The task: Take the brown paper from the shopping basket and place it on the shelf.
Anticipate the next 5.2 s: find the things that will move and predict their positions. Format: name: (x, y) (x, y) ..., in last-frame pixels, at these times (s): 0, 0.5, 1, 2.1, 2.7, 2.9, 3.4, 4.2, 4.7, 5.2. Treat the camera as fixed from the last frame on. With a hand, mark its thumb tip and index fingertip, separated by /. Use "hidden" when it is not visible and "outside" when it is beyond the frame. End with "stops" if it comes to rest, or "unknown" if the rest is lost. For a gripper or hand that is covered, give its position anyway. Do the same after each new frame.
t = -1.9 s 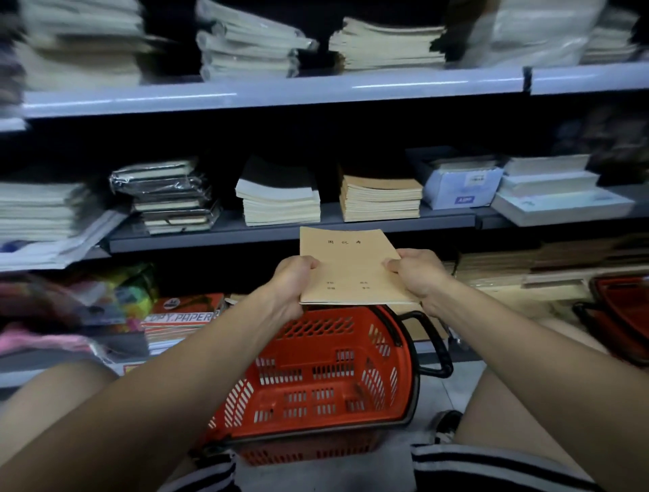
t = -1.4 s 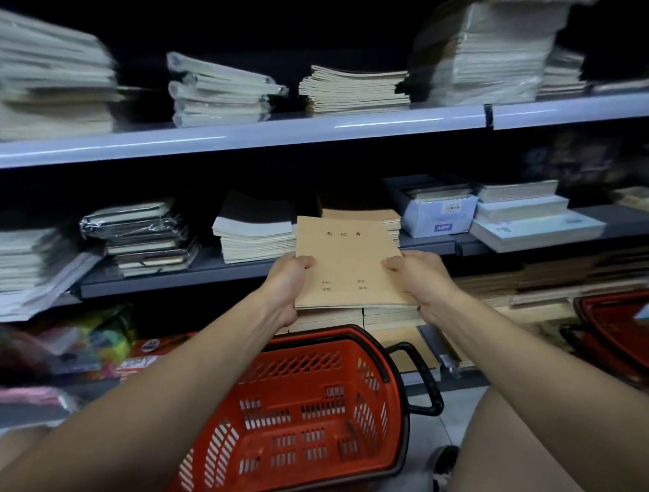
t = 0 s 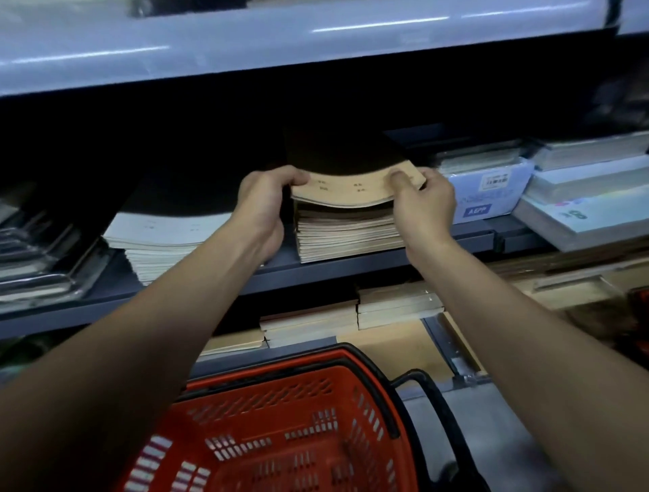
left hand: (306, 184)/(302, 182) (311, 188)/(309, 195) (339, 208)/(304, 174) (317, 257)/(313, 207) (282, 304)/(255, 245) (258, 323)/(230, 264) (239, 387)/(212, 337) (263, 467)/(262, 444) outside outside
right hand: (398, 172)/(395, 180) (395, 174)/(392, 191) (372, 203)/(398, 175) (377, 231)/(415, 184) (371, 292)/(397, 242) (355, 313)/(380, 260) (313, 374)/(329, 328) (323, 478)/(338, 481) outside outside

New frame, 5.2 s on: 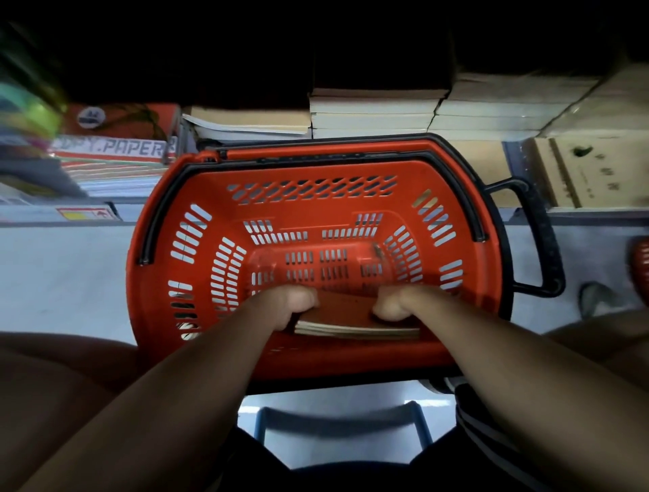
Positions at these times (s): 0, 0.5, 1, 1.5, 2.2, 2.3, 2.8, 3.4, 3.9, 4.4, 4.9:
brown paper notebook bundle: (352, 315) (354, 294) (358, 280) (378, 264) (455, 256) (483, 250) hidden hidden outside outside outside
left hand: (317, 306)/(320, 314) (308, 276)/(320, 297) (313, 271)/(333, 289) (331, 260)/(336, 264) (360, 234)/(377, 247) (377, 217)/(394, 230) unknown
right hand: (374, 302)/(380, 297) (375, 272)/(383, 297) (395, 273)/(388, 281) (414, 249)/(413, 251) (505, 220)/(492, 217) (548, 212)/(524, 218) unknown

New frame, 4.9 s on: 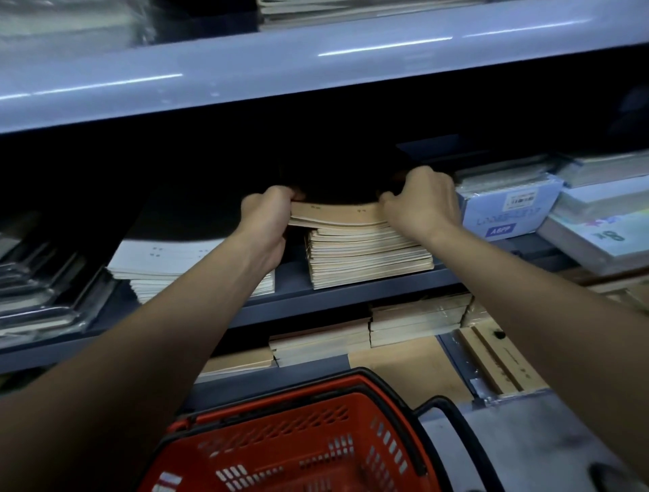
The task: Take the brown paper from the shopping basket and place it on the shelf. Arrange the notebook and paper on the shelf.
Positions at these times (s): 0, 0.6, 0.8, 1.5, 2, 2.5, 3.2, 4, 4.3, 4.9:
brown paper notebook bundle: (338, 205) (341, 204) (342, 206) (362, 202) stops
stack of plastic-wrapped black notebooks: (41, 284) (41, 284) (41, 284) (41, 284) (41, 284) (41, 284) (41, 284) (29, 278) (23, 282) (24, 284)
left hand: (299, 200)/(299, 199) (303, 202)/(300, 200) (305, 203)/(301, 204) (256, 244)/(259, 225) (171, 339)/(184, 311) outside outside outside outside outside
right hand: (389, 191)/(399, 202) (393, 189)/(400, 200) (393, 191)/(400, 192) (393, 241)/(408, 211) (343, 308)/(354, 266) (162, 396)/(195, 338) (1, 345)/(52, 301) (29, 238)/(78, 227) (22, 239)/(64, 231) (78, 239)/(77, 222)

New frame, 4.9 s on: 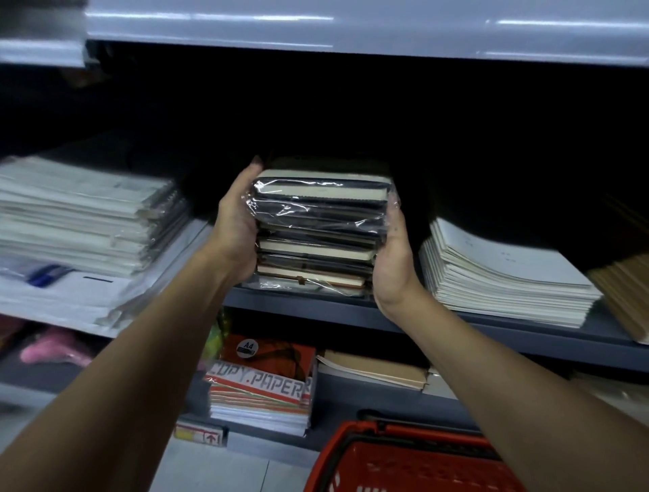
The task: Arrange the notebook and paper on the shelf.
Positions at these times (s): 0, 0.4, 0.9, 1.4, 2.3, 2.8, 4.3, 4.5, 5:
stack of plastic-wrapped black notebooks: (318, 232) (316, 230) (315, 229) (293, 224) stops
stack of white paper notebooks: (505, 271) (505, 271) (505, 271) (505, 271) (505, 271) (504, 263) (502, 262) (509, 263) (540, 268)
left hand: (261, 165)/(298, 184) (258, 168)/(295, 179) (230, 203)/(261, 211) (266, 319)/(279, 322) (480, 283)/(444, 259) (457, 234)/(428, 224) (452, 240)/(424, 233) (458, 237)/(432, 227) (477, 312)/(460, 270)
right hand: (392, 204)/(376, 186) (385, 197)/(372, 192) (395, 222)/(381, 217) (397, 330)/(407, 282) (642, 336)/(635, 304) (593, 259)/(579, 258) (582, 262)/(565, 253) (585, 266)/(568, 255) (599, 319)/(579, 286)

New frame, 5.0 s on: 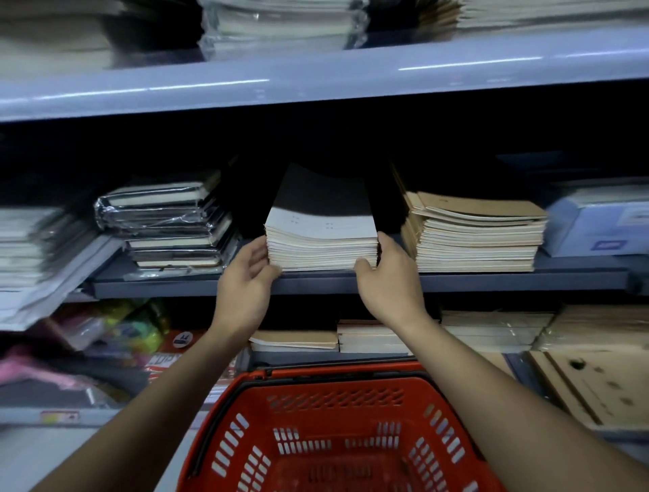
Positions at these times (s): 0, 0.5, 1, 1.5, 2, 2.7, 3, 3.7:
left hand: (277, 267)/(272, 240) (319, 284)/(328, 264) (416, 246)/(415, 230) (419, 190)/(388, 186) (429, 186)/(429, 201) (428, 190)/(441, 217) (425, 196)/(432, 205) (445, 275)/(442, 237)
right hand: (361, 258)/(362, 238) (438, 261)/(434, 251) (535, 248)/(525, 245) (560, 206)/(548, 209) (542, 186)/(527, 196) (535, 198)/(521, 199) (541, 203)/(527, 225) (538, 220)/(529, 231)

